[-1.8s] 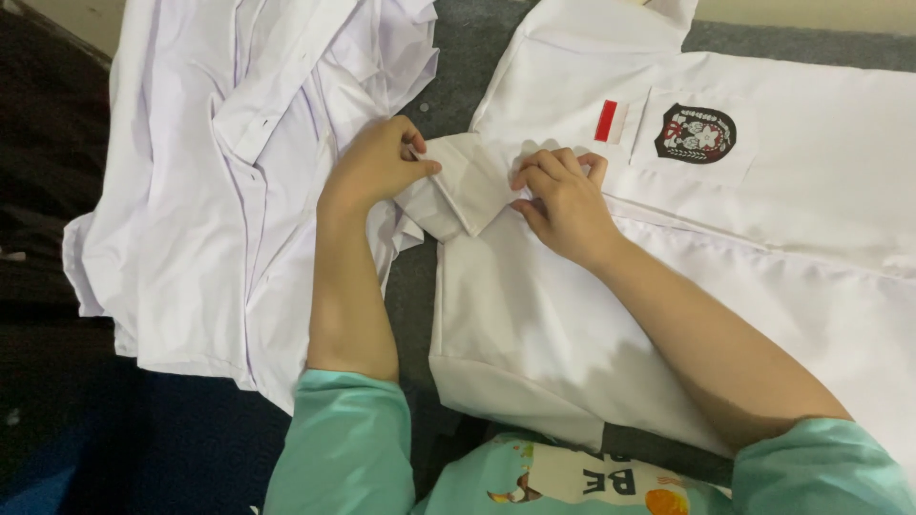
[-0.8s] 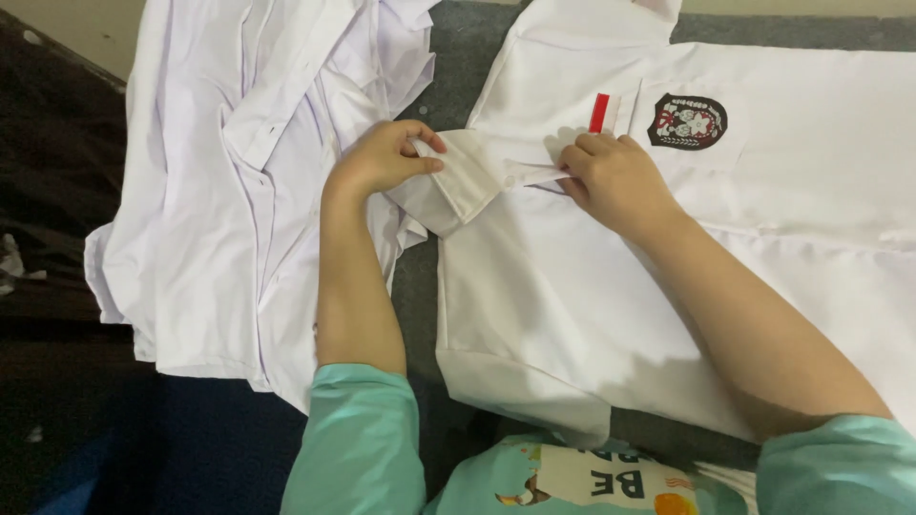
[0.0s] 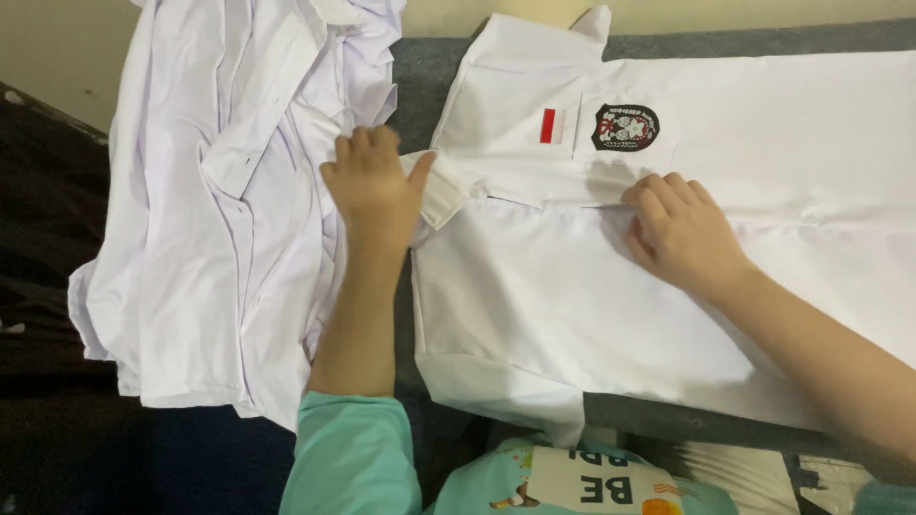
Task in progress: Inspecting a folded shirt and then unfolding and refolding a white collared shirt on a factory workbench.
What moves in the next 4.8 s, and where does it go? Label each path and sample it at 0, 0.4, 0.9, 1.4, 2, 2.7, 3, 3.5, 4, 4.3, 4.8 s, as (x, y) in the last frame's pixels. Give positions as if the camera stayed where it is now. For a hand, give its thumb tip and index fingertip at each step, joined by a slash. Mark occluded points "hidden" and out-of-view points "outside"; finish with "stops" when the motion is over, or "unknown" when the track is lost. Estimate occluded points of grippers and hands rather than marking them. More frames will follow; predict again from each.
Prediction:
left hand: (432, 155)/(399, 154) (531, 218)/(547, 195) (534, 196)/(541, 190) (536, 197)/(539, 193) (537, 201)/(540, 197) (536, 215)/(538, 200) (535, 219)/(533, 213) (523, 194)/(524, 179) (504, 176)/(478, 138) (489, 177)/(475, 137) (423, 148)/(401, 168)
right hand: (627, 225)/(631, 206) (555, 225)/(554, 212) (542, 221)/(539, 211) (544, 218)/(545, 212) (547, 209)/(553, 210) (552, 206)/(558, 205) (552, 208)/(556, 209) (553, 212)/(560, 189) (862, 186)/(903, 142) (879, 189)/outside outside

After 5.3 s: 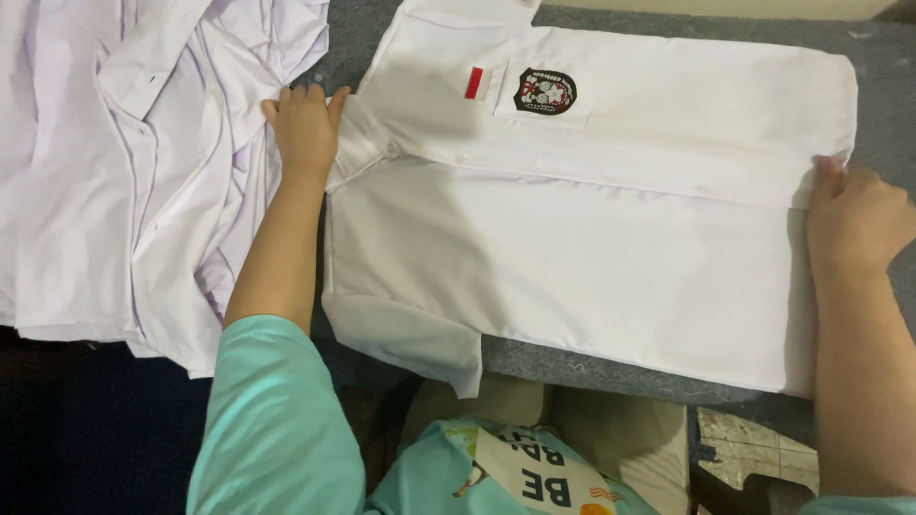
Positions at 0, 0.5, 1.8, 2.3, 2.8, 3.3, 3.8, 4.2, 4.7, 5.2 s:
white collared shirt with badge: (572, 186) (568, 186) (562, 171) stops
left hand: (346, 90)/(321, 114) (517, 183)/(532, 161) (525, 156)/(532, 152) (528, 157)/(532, 153) (527, 159)/(529, 156) (528, 157)/(530, 156) (528, 177)/(528, 165) stops
right hand: (828, 158)/(840, 201) (605, 198)/(607, 193) (521, 185)/(525, 180) (529, 179)/(532, 177) (530, 168)/(536, 173) (533, 166)/(540, 171) (535, 167)/(539, 166) (538, 167)/(539, 169) (538, 168)/(539, 168) (579, 160)/(582, 163)

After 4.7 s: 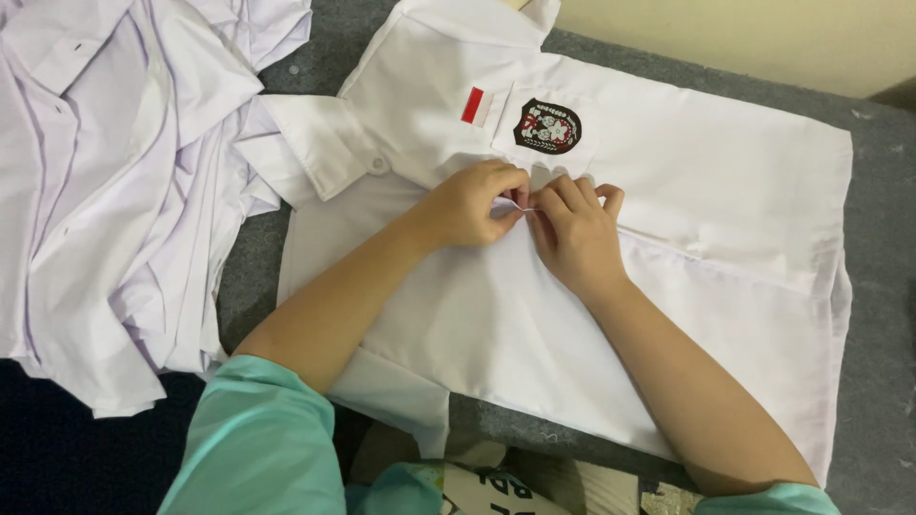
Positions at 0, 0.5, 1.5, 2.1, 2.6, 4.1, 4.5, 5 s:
left hand: (519, 215)/(518, 206) (522, 213)/(519, 206) (607, 229)/(609, 226) (597, 216)/(604, 211) (601, 217)/(608, 213) (601, 233)/(610, 227) (595, 239)/(604, 218) (594, 238)/(592, 234)
right hand: (535, 212)/(537, 213) (581, 211)/(584, 214) (644, 283)/(640, 257) (599, 252)/(601, 239) (602, 247)/(607, 239) (610, 236)/(631, 220) (612, 238)/(619, 238) (612, 238)/(617, 236)

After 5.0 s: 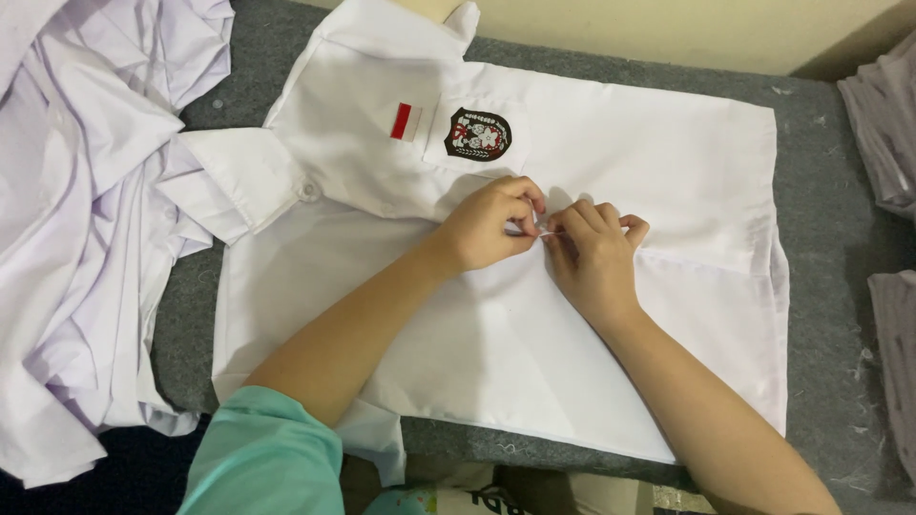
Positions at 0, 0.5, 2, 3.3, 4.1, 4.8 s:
left hand: (534, 240)/(531, 236) (534, 238)/(545, 222) (548, 250)/(584, 227) (627, 228)/(637, 223) (624, 231)/(630, 227) (629, 235)/(632, 232)
right hand: (552, 238)/(554, 236) (559, 241)/(568, 230) (776, 270)/(781, 254) (637, 256)/(633, 245) (643, 249)/(642, 248) (642, 246)/(645, 251)

